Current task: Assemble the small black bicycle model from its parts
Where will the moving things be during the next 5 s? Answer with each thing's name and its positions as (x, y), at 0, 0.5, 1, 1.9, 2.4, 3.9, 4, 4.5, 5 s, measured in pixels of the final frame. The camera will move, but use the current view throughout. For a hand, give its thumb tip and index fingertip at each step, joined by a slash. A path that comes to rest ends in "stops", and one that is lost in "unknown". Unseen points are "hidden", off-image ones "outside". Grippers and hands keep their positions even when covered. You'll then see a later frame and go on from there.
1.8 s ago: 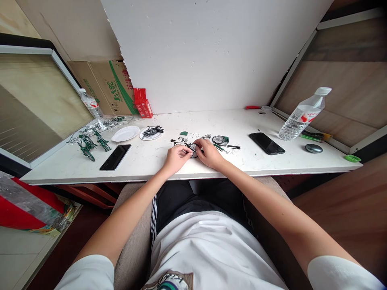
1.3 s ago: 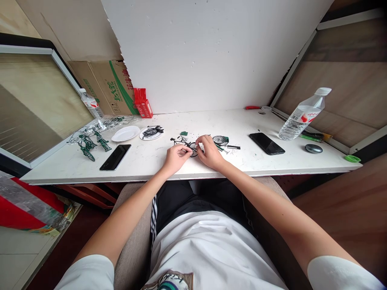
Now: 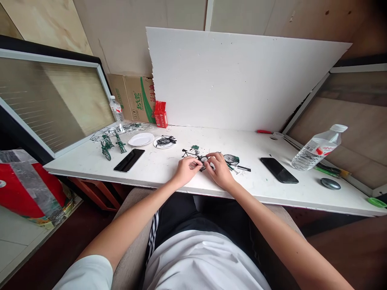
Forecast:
left hand: (202, 165)/(202, 165) (203, 166)/(193, 156) (202, 165)/(192, 155) (200, 162)/(195, 160) (197, 165)/(202, 160) (203, 165)/(199, 165) stops
right hand: (206, 162)/(207, 166) (203, 168)/(205, 158) (207, 163)/(206, 160) (208, 163)/(208, 159) (209, 162)/(209, 161) (207, 166)/(206, 162) (207, 166)/(206, 163) (205, 164)/(206, 161) (206, 163)/(207, 167)

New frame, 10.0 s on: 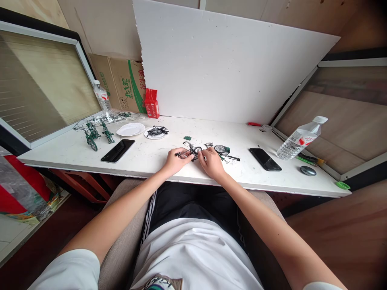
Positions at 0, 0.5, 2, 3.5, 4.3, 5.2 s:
small black bicycle model frame with wheel: (193, 151) (192, 151) (194, 152) (196, 160) (198, 156) (198, 154)
left hand: (195, 156)/(190, 156) (195, 155)/(190, 156) (195, 156)/(192, 155) (200, 150)/(195, 140) (202, 154)/(203, 145) (198, 151)/(201, 139)
right hand: (199, 153)/(200, 161) (197, 155)/(198, 158) (201, 151)/(198, 157) (203, 148)/(196, 153) (204, 148)/(204, 161) (209, 146)/(205, 157)

